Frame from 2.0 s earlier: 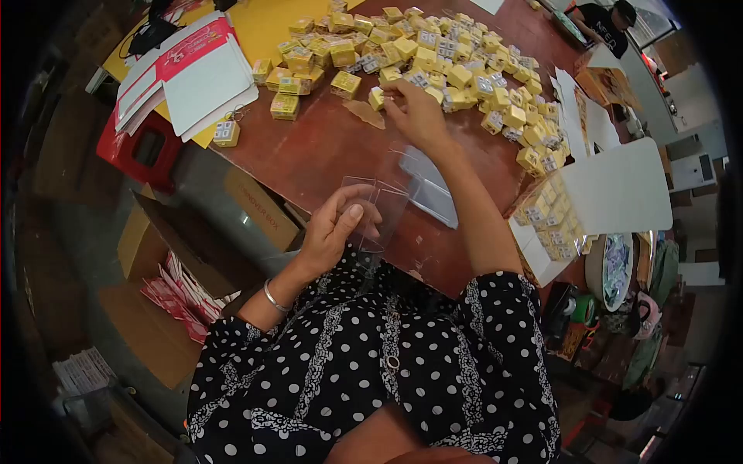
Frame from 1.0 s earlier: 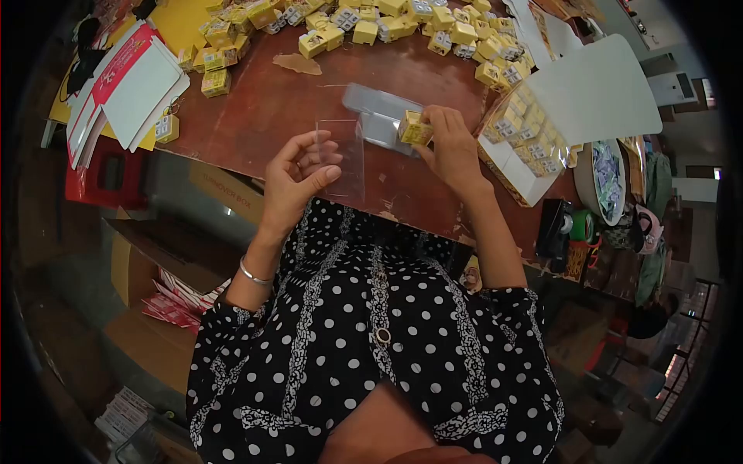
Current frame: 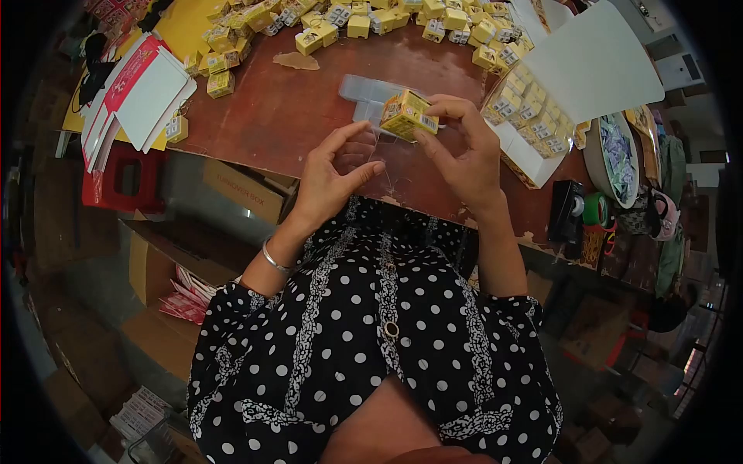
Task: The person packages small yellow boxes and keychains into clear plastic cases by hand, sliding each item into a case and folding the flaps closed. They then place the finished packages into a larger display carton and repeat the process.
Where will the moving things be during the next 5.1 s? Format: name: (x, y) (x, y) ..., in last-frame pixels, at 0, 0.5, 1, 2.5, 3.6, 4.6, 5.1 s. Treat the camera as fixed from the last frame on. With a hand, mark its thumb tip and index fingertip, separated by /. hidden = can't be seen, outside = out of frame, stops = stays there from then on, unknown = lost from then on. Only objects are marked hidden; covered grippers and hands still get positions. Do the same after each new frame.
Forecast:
clear plastic case: (369, 160) (371, 160) (377, 163) (406, 167) (413, 168) (410, 233) (410, 237)
small yellow printed box: (407, 116) (400, 126) (412, 137) (455, 149) (433, 154) (414, 225) (412, 232)
left hand: (380, 167)/(369, 124) (384, 167)/(370, 124) (382, 171)/(378, 128) (414, 181)/(406, 141) (419, 185)/(413, 140) (407, 229)/(408, 209) (412, 223)/(411, 218)
right hand: (422, 132)/(432, 109) (413, 146)/(419, 112) (424, 153)/(418, 116) (459, 170)/(471, 130) (447, 163)/(445, 141) (423, 225)/(431, 219) (419, 226)/(424, 218)

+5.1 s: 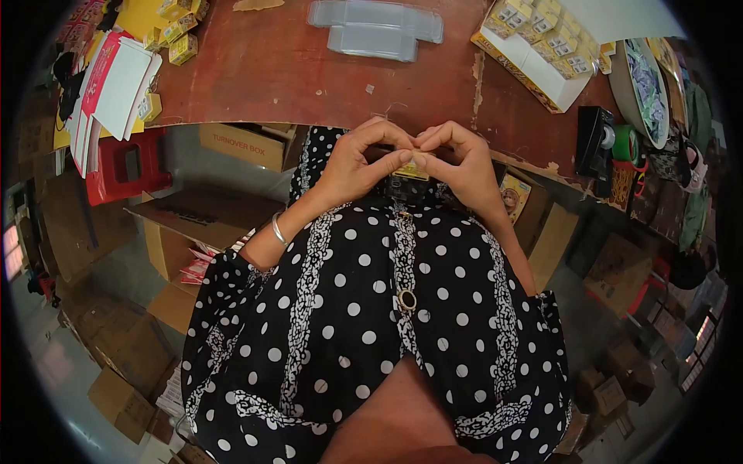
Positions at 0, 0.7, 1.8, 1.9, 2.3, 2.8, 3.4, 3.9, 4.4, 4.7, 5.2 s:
clear plastic case: (407, 174) (413, 158) (266, 107) (263, 103) (297, 76) (356, 98) (392, 105) (382, 104) (369, 102) (383, 95) (421, 97)
small yellow printed box: (410, 168) (413, 158) (267, 119) (264, 116) (297, 100) (354, 114) (386, 121) (375, 122) (367, 117) (379, 106) (417, 104)
yellow cube keychain: hidden hidden outside outside (331, 24) (473, 82) (466, 85) (478, 83) (549, 18) (527, 24) (443, 51)
left hand: (409, 157)/(408, 151) (403, 169)/(409, 153) (263, 123)/(260, 89) (261, 118)/(259, 86) (273, 94)/(295, 51) (335, 103)/(352, 67) (386, 128)/(379, 88) (377, 124)/(369, 90) (368, 118)/(360, 83) (381, 113)/(367, 75) (420, 121)/(408, 68)
right hand: (418, 159)/(424, 150) (425, 168)/(426, 147) outside outside (377, 24)/(368, 8) (489, 78)/(473, 60) (465, 110)/(473, 70) (487, 84)/(480, 73) (537, 48)/(580, 18) (522, 54)/(551, 22) (463, 80)/(472, 39)

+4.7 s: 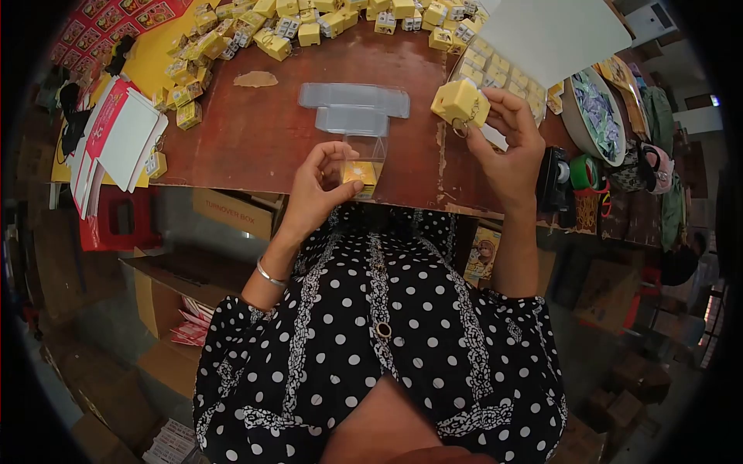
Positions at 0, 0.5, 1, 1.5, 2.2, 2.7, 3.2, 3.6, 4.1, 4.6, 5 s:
clear plastic case: (362, 168) (392, 168) (389, 162) (392, 164) (397, 196) (391, 237) (390, 243) (389, 245) (404, 222) (415, 217) (420, 219)
small yellow printed box: (360, 177) (389, 174) (385, 175) (384, 174) (395, 215) (388, 253) (388, 256) (388, 258) (399, 239) (411, 235) (415, 235)
yellow cube keychain: (461, 103) (405, 135) (390, 153) (397, 160) (398, 186) (392, 229) (391, 240) (390, 240) (405, 214) (418, 210) (421, 211)
left hand: (361, 183)/(349, 152) (392, 187)/(380, 146) (390, 183)/(376, 140) (395, 187)/(381, 145) (394, 210)/(383, 154) (379, 220)/(383, 211) (387, 234)/(390, 224) (386, 231)/(391, 221) (392, 228)/(402, 203) (404, 223)/(415, 199) (409, 224)/(420, 199)
right hand: (465, 123)/(486, 91) (422, 152)/(426, 119) (416, 161)/(416, 137) (418, 150)/(418, 143) (405, 201)/(411, 163) (399, 231)/(407, 217) (399, 236)/(403, 227) (400, 230)/(405, 227) (521, 192)/(522, 179) (565, 196)/(559, 200) (572, 207)/(567, 210)

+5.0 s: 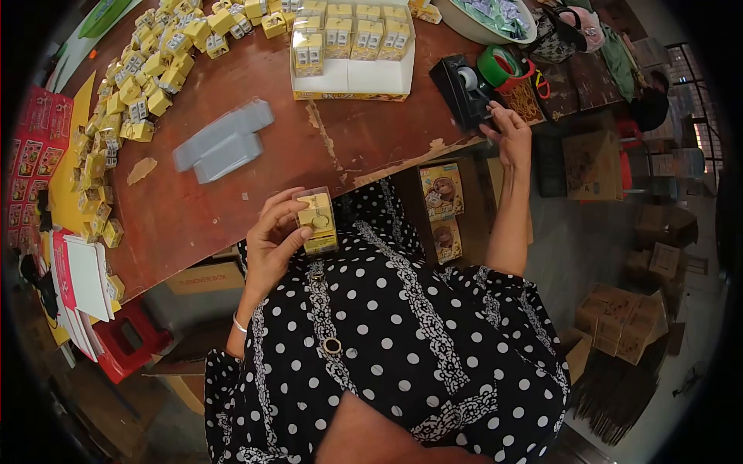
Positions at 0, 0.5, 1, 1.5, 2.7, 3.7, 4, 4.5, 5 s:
clear plastic case: (317, 220) (323, 214) (317, 178) (311, 173) (347, 204) (358, 203) (353, 192) (328, 171) (334, 177)
small yellow printed box: (320, 239) (327, 234) (323, 196) (313, 192) (349, 202) (359, 201) (353, 186) (333, 164) (335, 169)
yellow cube keychain: (315, 212) (321, 205) (314, 171) (309, 167) (337, 209) (353, 215) (355, 207) (313, 183) (328, 193)
piece of clear tape: hidden (489, 122) (332, 179) (323, 176) hidden hidden hidden hidden hidden
piece of clear tape: hidden hidden hidden hidden hidden (487, 120) (492, 120) (349, 176) (348, 180)
left hand: (310, 231)/(306, 202) (316, 224)/(313, 197) (318, 197)/(314, 173) (315, 196)/(310, 175) (339, 228)/(335, 192) (350, 230)/(341, 190) (348, 217)/(335, 175) (333, 193)/(309, 160) (339, 202)/(315, 168)
right hand: (498, 108)/(493, 114) (493, 124)/(490, 126) (350, 179)/(337, 171) (333, 174)/(337, 147) (450, 114)/(451, 101) (490, 119)/(485, 120) (496, 122)/(494, 123) (361, 181)/(352, 172) (355, 176)/(363, 150)

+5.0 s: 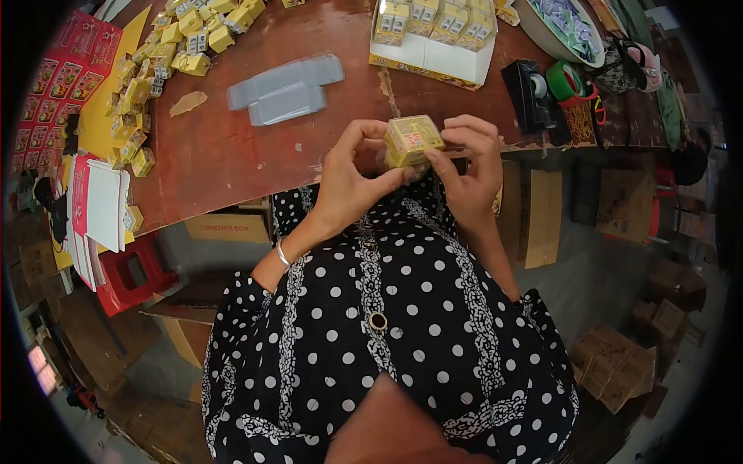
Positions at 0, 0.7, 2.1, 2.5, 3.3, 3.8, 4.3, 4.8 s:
clear plastic case: (411, 143) (410, 138) (439, 31) (423, 33) stops
small yellow printed box: (413, 136) (425, 153) (432, 40) (418, 42) stops
yellow cube keychain: (404, 157) (397, 126) (445, 23) (427, 25) stops
left hand: (406, 170)/(389, 131) (397, 162)/(408, 141) (299, 237)/(300, 236) (281, 313)/(296, 292) (285, 306)/(294, 285) (282, 295)/(291, 274) (282, 269)/(292, 249) (280, 218)/(292, 197)
right hand: (431, 148)/(448, 123) (474, 117)/(426, 115) (438, 42)/(453, 25) (430, 48)/(442, 32) (359, 150)/(354, 144) (348, 151)/(344, 146) stops

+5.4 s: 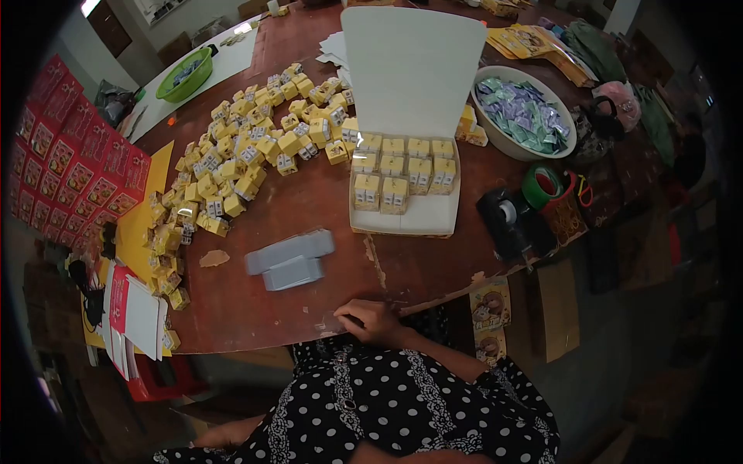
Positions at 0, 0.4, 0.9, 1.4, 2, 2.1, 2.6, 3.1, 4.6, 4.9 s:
heap of small yellow boxes: (166, 253) (166, 253) (166, 253) (166, 253) (166, 253) (166, 253) (166, 253) (175, 251) (188, 212) (197, 203)
left hand: (289, 360)/(302, 343) (291, 363)/(305, 347) (288, 413)/(300, 398) (295, 447)/(304, 430) (292, 448)/(305, 435) (295, 436)/(308, 430) (138, 327)/(137, 322) (151, 263)/(159, 263) (142, 180)/(161, 174) (157, 165)/(168, 159)
right hand: (343, 319)/(340, 314) (343, 320)/(341, 315) (344, 321)/(340, 317) (343, 319)/(340, 315) (343, 317)/(339, 314) (343, 317)/(338, 314) (340, 316)/(336, 313) (323, 319)/(317, 317) (339, 313)/(338, 302) (346, 303)/(345, 293)

